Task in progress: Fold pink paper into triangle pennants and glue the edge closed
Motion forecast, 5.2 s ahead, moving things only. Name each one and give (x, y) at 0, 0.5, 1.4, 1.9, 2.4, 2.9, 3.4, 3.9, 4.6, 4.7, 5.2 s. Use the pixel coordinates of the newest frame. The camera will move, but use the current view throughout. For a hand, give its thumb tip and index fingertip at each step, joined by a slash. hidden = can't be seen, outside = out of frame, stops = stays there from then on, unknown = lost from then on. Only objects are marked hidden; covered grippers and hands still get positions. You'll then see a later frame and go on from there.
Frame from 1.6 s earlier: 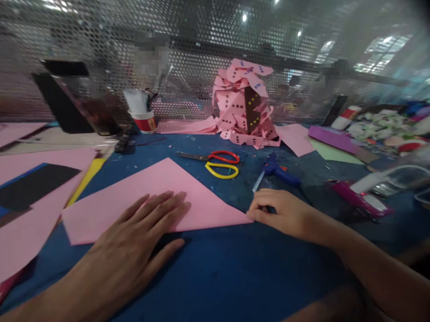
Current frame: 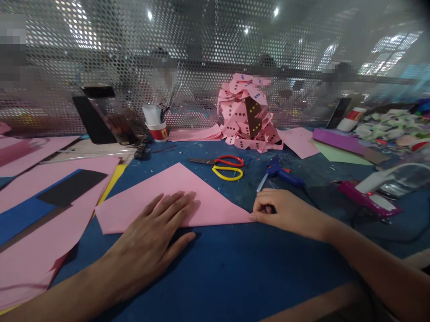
left hand: (193, 236)/(200, 200) (193, 237)/(203, 203) (193, 238)/(202, 205) (197, 238)/(202, 206) (189, 224)/(200, 204) (189, 225)/(202, 203) (189, 227)/(203, 205) (188, 227)/(203, 205) (193, 225)/(201, 203) (195, 225)/(201, 202) (188, 223)/(201, 203)
right hand: (250, 216)/(260, 222) (251, 216)/(261, 222) (241, 214)/(233, 212) (207, 234)/(193, 228) (205, 235)/(199, 230) (211, 248)/(208, 233) (237, 248)/(230, 232) (264, 240)/(255, 229) (219, 219)/(217, 220) stops

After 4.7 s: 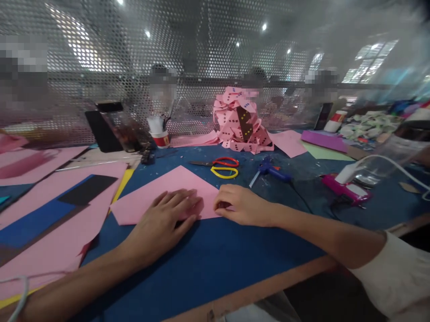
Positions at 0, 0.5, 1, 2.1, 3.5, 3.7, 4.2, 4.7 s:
left hand: (196, 216)/(201, 198) (190, 215)/(201, 198) (173, 218)/(195, 193) (147, 220)/(173, 194) (161, 217)/(176, 216) (176, 229)/(192, 227) (174, 225)/(190, 225) (172, 227)/(190, 224)
right hand: (216, 210)/(215, 211) (217, 212)/(216, 211) (217, 212)/(216, 212) (219, 212)/(217, 212) (219, 212)/(217, 212) (219, 212)/(217, 212) (220, 211)/(217, 213) (203, 218)/(191, 222)

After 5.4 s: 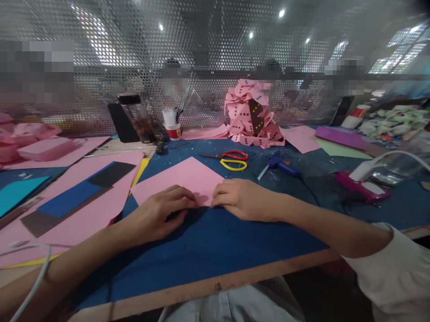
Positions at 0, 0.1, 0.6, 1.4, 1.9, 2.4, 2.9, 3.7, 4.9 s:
left hand: (186, 209)/(200, 210) (185, 209)/(201, 209) (188, 210)/(201, 209) (206, 202)/(209, 197) (202, 201)/(206, 200) (199, 203)/(204, 202) (193, 205)/(202, 201) unknown
right hand: (221, 204)/(212, 209) (223, 205)/(214, 210) (235, 201)/(230, 209) (223, 204)/(221, 201) (234, 201)/(226, 200) (247, 201)/(239, 198) (253, 199)/(239, 198) stops

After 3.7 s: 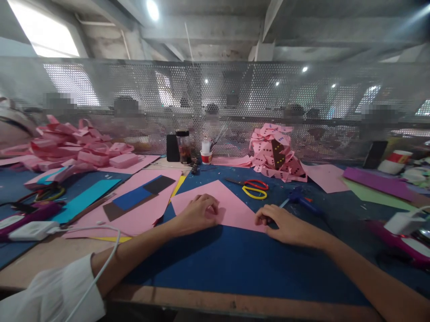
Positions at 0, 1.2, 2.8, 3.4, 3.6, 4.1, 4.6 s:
right hand: (271, 229)/(258, 225) (271, 229)/(258, 225) (275, 230)/(259, 225) (274, 229)/(259, 226) (262, 219)/(253, 216) (251, 226)/(248, 223) (250, 227)/(249, 218)

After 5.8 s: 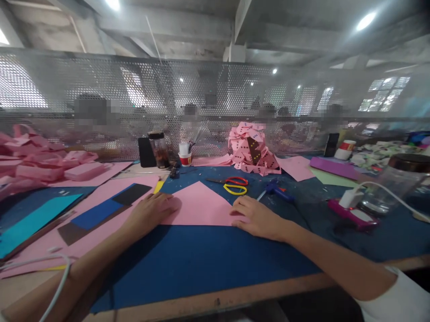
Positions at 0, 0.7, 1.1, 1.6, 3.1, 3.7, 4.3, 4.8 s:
folded pink paper sheet: (199, 206) (199, 206) (200, 206) (199, 204) (200, 199) (189, 201) (194, 206) (210, 217)
left hand: (172, 209)/(176, 206) (173, 204)/(165, 196) (172, 204)/(166, 196) (176, 201)/(170, 195) (174, 194)/(170, 183) (178, 208)/(180, 207) (185, 217)/(190, 217) (183, 227)/(195, 211)
right hand: (232, 224)/(230, 217) (233, 224)/(230, 216) (233, 224)/(230, 216) (233, 224)/(230, 216) (241, 199)/(237, 189) (208, 152)/(203, 152) (215, 225)/(211, 223) (247, 226)/(238, 229)

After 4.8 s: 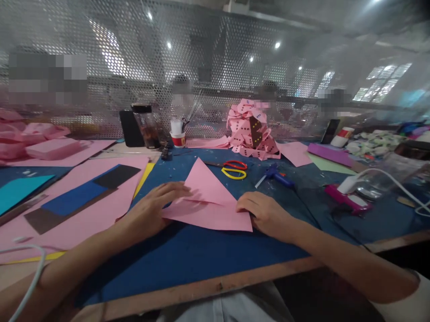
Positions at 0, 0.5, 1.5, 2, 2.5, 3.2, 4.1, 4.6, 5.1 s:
folded pink paper sheet: (208, 201) (208, 199) (206, 204) (207, 202) (206, 206) (206, 201) (206, 204) (206, 202) (203, 188)
left hand: (179, 212)/(192, 195) (177, 217)/(192, 205) (172, 207)/(185, 200) (174, 211)/(186, 201) (172, 206)/(187, 202) (175, 205)/(190, 203) (175, 204)/(185, 206) (166, 216)/(174, 212) (180, 205)/(177, 206)
right hand: (247, 210)/(238, 214) (250, 209)/(235, 205) (251, 208)/(241, 207) (254, 207)/(240, 205) (249, 215)/(238, 207) (252, 200)/(241, 202) (256, 208)/(245, 204) (255, 201)/(247, 202) (244, 198)/(246, 199)

